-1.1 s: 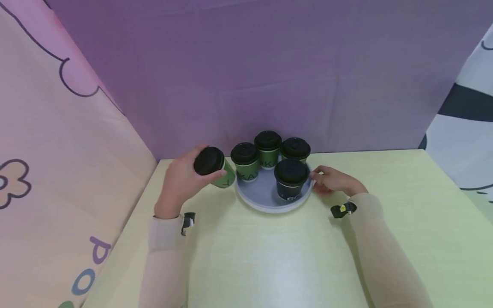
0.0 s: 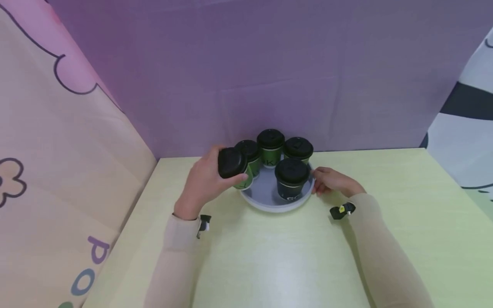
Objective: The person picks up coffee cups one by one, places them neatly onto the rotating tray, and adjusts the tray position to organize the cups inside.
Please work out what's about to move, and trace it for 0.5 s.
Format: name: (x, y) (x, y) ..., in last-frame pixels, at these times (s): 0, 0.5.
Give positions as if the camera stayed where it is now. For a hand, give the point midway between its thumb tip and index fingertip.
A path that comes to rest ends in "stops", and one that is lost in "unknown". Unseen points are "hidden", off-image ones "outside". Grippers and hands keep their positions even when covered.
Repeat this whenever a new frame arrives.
green coffee cup with black lid: (236, 168) (247, 173)
left hand: (236, 162) (249, 167)

